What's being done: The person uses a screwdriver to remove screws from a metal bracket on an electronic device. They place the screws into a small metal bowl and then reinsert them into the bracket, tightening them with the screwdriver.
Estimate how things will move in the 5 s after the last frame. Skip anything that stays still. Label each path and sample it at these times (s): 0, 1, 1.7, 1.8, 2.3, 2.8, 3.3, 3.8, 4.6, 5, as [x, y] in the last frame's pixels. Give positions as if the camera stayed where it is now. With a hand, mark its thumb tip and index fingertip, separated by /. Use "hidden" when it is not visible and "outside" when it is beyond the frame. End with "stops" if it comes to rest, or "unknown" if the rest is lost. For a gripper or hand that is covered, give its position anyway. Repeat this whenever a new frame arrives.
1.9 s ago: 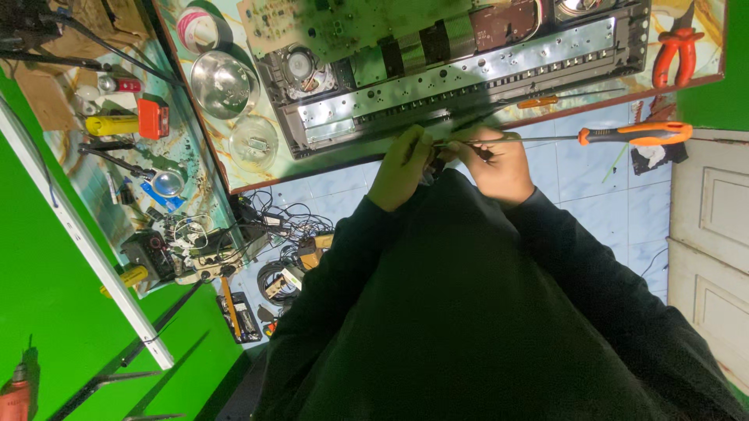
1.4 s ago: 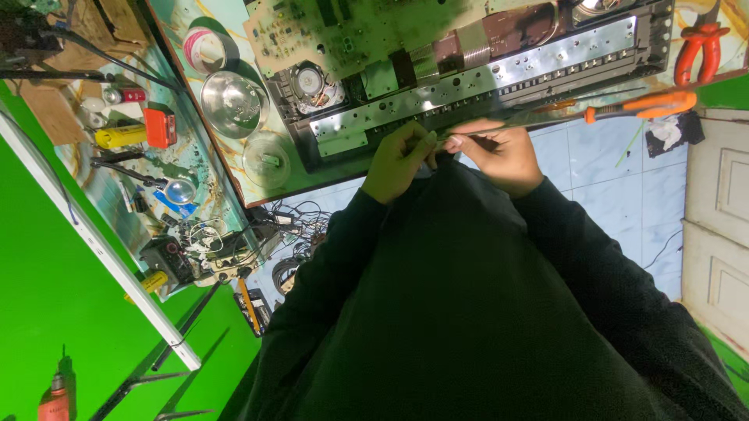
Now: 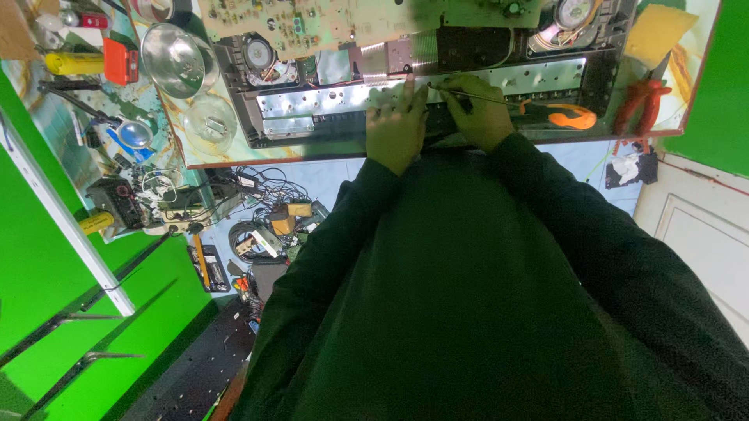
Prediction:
orange and black screwdriver: [527, 108] [503, 114] [486, 115] [481, 111] [467, 123] [471, 103] [472, 94] [472, 96] [482, 99] [465, 100]
left hand: [425, 114]/[423, 86] [420, 113]/[424, 85] [421, 112]/[423, 85] [436, 114]/[435, 73] [460, 130]/[483, 95] [452, 113]/[463, 84] [458, 109]/[474, 81] [468, 111]/[473, 81] [467, 109]/[473, 72] [467, 105]/[467, 78]
right hand: [446, 94]/[444, 83] [443, 89]/[440, 82] [446, 92]/[442, 82] [450, 93]/[446, 78] [456, 111]/[463, 71] [467, 114]/[484, 80] [470, 103]/[473, 86] [473, 115]/[479, 86] [463, 108]/[467, 84] [476, 103]/[472, 82]

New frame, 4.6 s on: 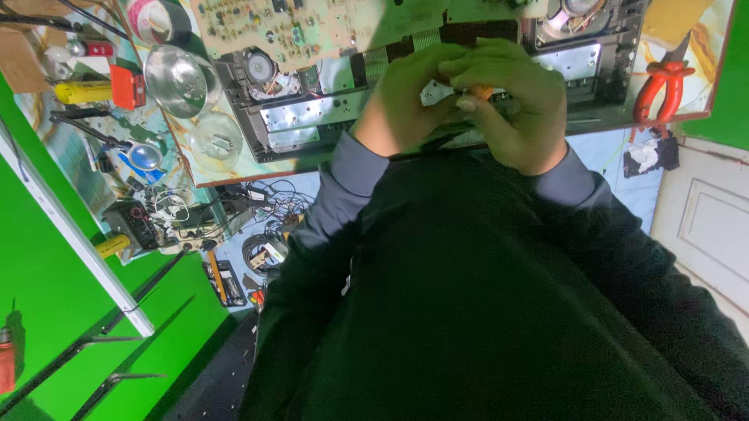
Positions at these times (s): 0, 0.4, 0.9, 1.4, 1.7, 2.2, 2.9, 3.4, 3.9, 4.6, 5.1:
orange and black screwdriver: [477, 91] [461, 93] [460, 96] [470, 74] [456, 90] [461, 79] [465, 70] [467, 98] [467, 99] [469, 87] [475, 81]
left hand: [464, 103]/[466, 64] [464, 99]/[461, 71] [462, 111]/[466, 70] [463, 92]/[465, 67] [453, 103]/[459, 72] [466, 93]/[465, 58] [458, 90]/[463, 56] [468, 117]/[475, 82] [467, 121]/[473, 87] [468, 110]/[469, 72] [468, 106]/[476, 65]
right hand: [458, 101]/[461, 76] [471, 95]/[465, 74] [465, 102]/[459, 86] [474, 80]/[467, 67] [458, 95]/[448, 81] [465, 86]/[464, 70] [473, 78]/[469, 60] [470, 102]/[459, 76] [459, 108]/[469, 72] [467, 98]/[470, 70] [473, 93]/[480, 65]

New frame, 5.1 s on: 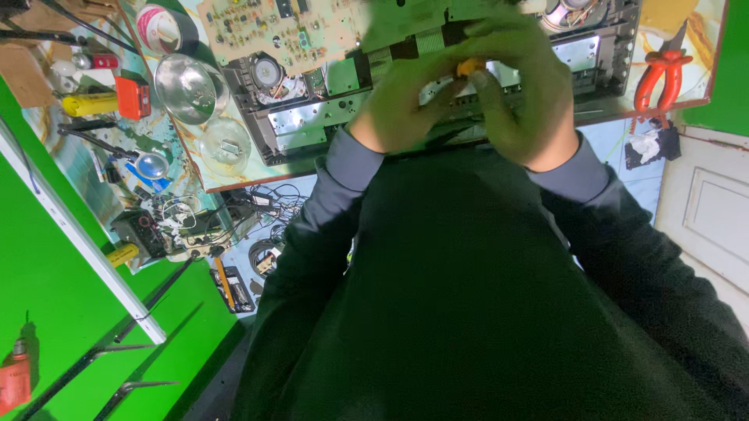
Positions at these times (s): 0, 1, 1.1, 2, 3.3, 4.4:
orange and black screwdriver: [469, 68] [458, 101] [461, 91] [476, 99] [493, 90] [492, 64]
left hand: [464, 95]/[470, 55] [463, 110]/[469, 74] [461, 114]/[469, 74] [470, 111]/[478, 68] [492, 92]/[493, 70] [477, 87]/[479, 55]
right hand: [468, 76]/[473, 49] [458, 108]/[457, 76] [466, 100]/[462, 70] [482, 107]/[475, 78] [496, 99]/[492, 68] [511, 76]/[499, 51]

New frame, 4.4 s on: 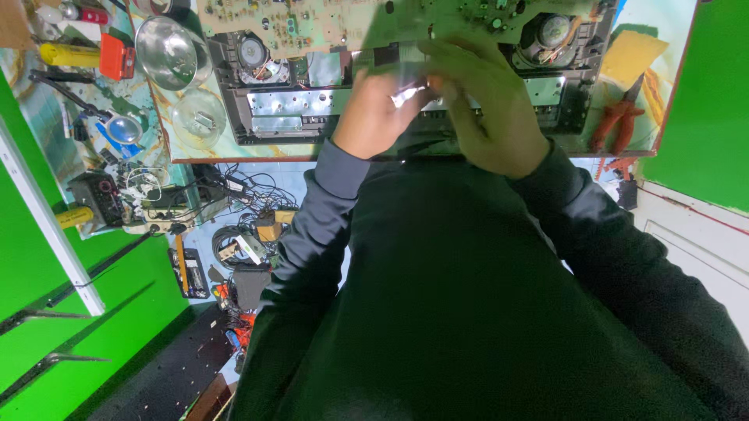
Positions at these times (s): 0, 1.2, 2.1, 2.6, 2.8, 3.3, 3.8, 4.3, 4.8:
orange and black screwdriver: [433, 82] [435, 86] [442, 97] [436, 105] [433, 94] [437, 84] [424, 105] [430, 111] [441, 104]
left hand: [424, 103]/[428, 73] [424, 102]/[431, 79] [425, 112]/[430, 92] [428, 106]/[432, 84] [419, 111]/[429, 85] [423, 103]/[430, 82] [418, 117]/[425, 102] [419, 125]/[422, 109] [427, 118]/[430, 97]
right hand: [441, 95]/[429, 69] [435, 94]/[441, 70] [432, 105]/[432, 82] [427, 123]/[427, 84] [434, 105]/[441, 73] [442, 95]/[442, 57] [431, 117]/[430, 87] [437, 121]/[429, 96] [450, 118]/[435, 82]

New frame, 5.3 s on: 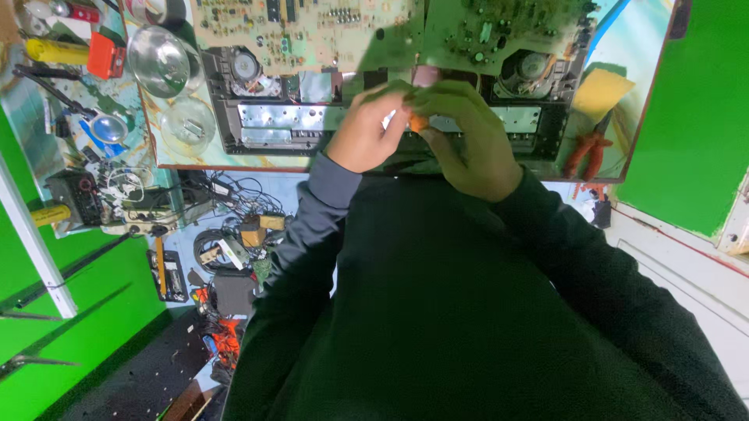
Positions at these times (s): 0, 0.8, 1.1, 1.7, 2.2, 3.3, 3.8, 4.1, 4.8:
orange and black screwdriver: [417, 122] [416, 121] [418, 110] [409, 108] [430, 131] [453, 120] [462, 103] [464, 111] [461, 118]
left hand: [408, 107]/[410, 103] [419, 130]/[411, 111] [414, 134]/[410, 107] [396, 122]/[396, 100] [409, 137]/[407, 110] [375, 140]/[378, 110] stops
right hand: [428, 130]/[422, 108] [431, 126]/[419, 113] [418, 119]/[417, 108] [430, 114]/[419, 73] [394, 134]/[395, 117] [395, 112]/[392, 106] stops

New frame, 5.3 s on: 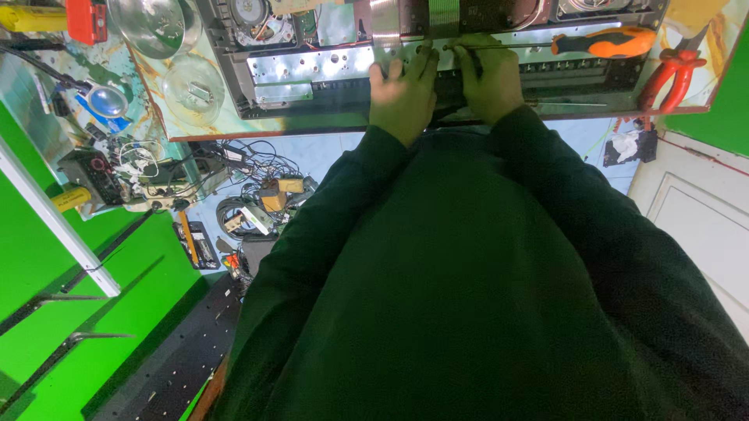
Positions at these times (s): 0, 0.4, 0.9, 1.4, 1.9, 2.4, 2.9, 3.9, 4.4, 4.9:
orange and black screwdriver: [557, 44] [541, 58] [552, 61] [557, 58] [573, 71] [600, 79] [563, 25] [550, 50] [557, 37] [525, 33]
left hand: [428, 90]/[429, 50] [428, 85]/[428, 47] [428, 88]/[430, 48] [426, 89]/[430, 49] [438, 79]/[433, 47] [441, 76]/[441, 54] [443, 77]/[447, 66] [413, 74]/[414, 93] [418, 68]/[413, 86] [429, 70]/[430, 77]
right hand: [459, 48]/[455, 45] [457, 49]/[454, 43] [461, 48]/[457, 41] [460, 50]/[456, 42] [467, 56]/[462, 50] [465, 67]/[462, 62] [463, 64]/[462, 59] [431, 90]/[421, 80] [430, 88]/[426, 72] [443, 77]/[443, 63]

